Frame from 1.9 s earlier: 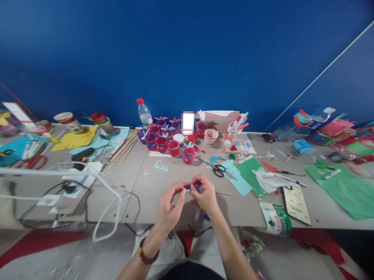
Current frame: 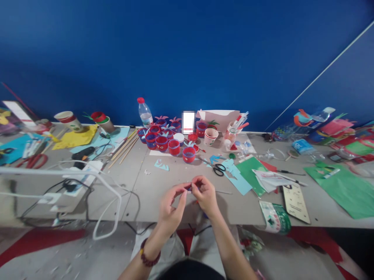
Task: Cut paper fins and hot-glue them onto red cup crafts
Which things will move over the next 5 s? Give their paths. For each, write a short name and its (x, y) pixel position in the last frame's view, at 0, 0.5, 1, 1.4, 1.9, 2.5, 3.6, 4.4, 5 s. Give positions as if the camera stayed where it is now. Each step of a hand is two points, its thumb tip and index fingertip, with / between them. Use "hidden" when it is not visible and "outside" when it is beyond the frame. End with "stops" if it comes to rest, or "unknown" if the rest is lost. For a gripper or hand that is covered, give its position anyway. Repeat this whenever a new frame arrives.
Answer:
blue hot glue gun: (198, 194) (198, 194) (198, 194) (198, 194) (198, 194) (198, 194) (202, 193) (206, 174) (205, 177)
left hand: (185, 192)/(188, 190) (185, 193)/(188, 192) (174, 178)/(175, 176) (170, 167)/(172, 165) (178, 164)/(178, 166) (181, 164)/(181, 165) (180, 162)/(179, 162) (182, 163)/(181, 164) (183, 165)/(182, 166)
right hand: (192, 184)/(192, 184) (193, 182)/(193, 183) (198, 179)/(196, 179) (200, 179)/(197, 178) (211, 169)/(211, 176) (210, 173)/(210, 177) (204, 205)/(207, 207) (198, 185)/(200, 177) (200, 182)/(200, 183)

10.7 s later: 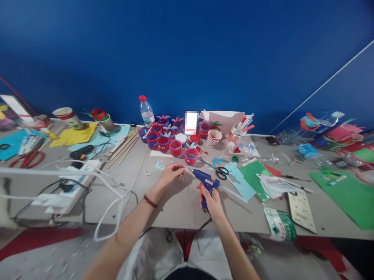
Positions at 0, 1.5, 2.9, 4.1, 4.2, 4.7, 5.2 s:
blue hot glue gun: (207, 183) (202, 200) stops
red cup craft with blue rim: (191, 156) (191, 156) (190, 156) (193, 162) (192, 163) (191, 166) (190, 168)
small white paper circle: (185, 169) (183, 164) (181, 162) (182, 163) (183, 164) (184, 165) hidden
left hand: (186, 169)/(184, 170) (184, 165)/(181, 166) (182, 163)/(180, 165) (180, 165)/(179, 166) (182, 167)/(181, 168) (183, 166)/(182, 166) (187, 173)/(191, 171)
right hand: (202, 185)/(200, 193) (202, 203)/(208, 217) (189, 160)/(190, 159) (199, 165)/(199, 164) (199, 165)/(198, 165) (197, 167)/(195, 170) (195, 170)/(193, 171)

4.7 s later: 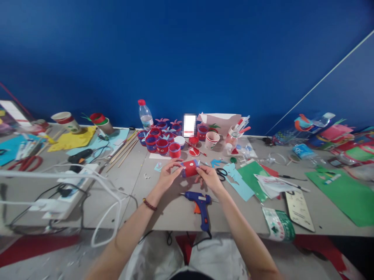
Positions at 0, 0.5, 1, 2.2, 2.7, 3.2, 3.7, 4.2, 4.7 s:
small white paper circle: (183, 167) hidden hidden hidden hidden hidden (180, 173) stops
left hand: (182, 167)/(181, 168) (186, 175)/(190, 173) (185, 174)/(190, 172) (189, 175)/(189, 173) (188, 175)/(189, 173) (187, 176)/(190, 169) (189, 174)/(182, 158) (190, 175)/(185, 163) (189, 175)/(185, 163)

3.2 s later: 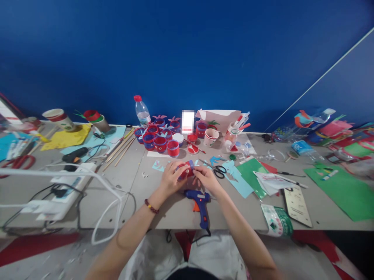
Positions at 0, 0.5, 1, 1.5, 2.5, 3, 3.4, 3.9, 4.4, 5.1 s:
red cup craft with blue rim: (185, 169) (184, 167) (182, 168) (182, 168) (184, 168) (184, 168) (178, 163) (157, 155) (148, 167) (145, 166)
small white paper circle: hidden (179, 171) (178, 172) (177, 173) (177, 174) (177, 174) (170, 168) (154, 155) hidden hidden
left hand: (186, 174)/(189, 167) (187, 172)/(181, 156) (189, 174)/(184, 161) (188, 173)/(184, 162) (189, 174)/(184, 161) (188, 174)/(184, 160) (182, 169)/(176, 156) (160, 158)/(153, 148) (150, 171)/(144, 159) (152, 170)/(142, 159)
right hand: (191, 172)/(189, 170) (192, 171)/(190, 170) (191, 172)/(188, 172) (191, 172)/(188, 173) (192, 178)/(189, 174) (196, 181)/(189, 176) (205, 170)/(195, 162) (210, 168)/(198, 160) (192, 177)/(183, 171) (169, 176)/(162, 171)

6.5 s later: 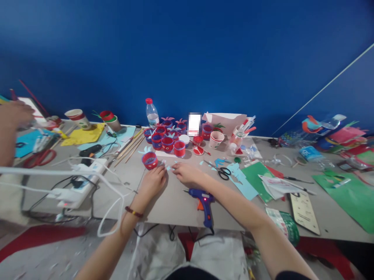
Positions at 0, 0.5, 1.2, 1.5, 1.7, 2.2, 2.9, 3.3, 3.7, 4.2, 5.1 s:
light blue paper scrap: hidden hidden hidden (213, 168) (213, 168) (213, 168) (204, 164) (200, 166) (193, 165) (192, 164) hidden
left hand: (164, 175)/(168, 171) (163, 175)/(168, 170) (163, 175)/(167, 172) (163, 176)/(167, 170) (162, 175)/(166, 170) (163, 175)/(168, 171) (178, 173)/(182, 172) (187, 171)/(192, 172) (188, 173)/(194, 170) (184, 170)/(190, 168) (190, 170)/(193, 169)
right hand: (177, 174)/(172, 173) (175, 172)/(169, 169) (173, 172)/(169, 168) (187, 171)/(180, 164) (218, 178)/(210, 169) (233, 188)/(228, 179) (210, 175)/(203, 170) (209, 176)/(201, 169) (200, 172)/(192, 164) stops

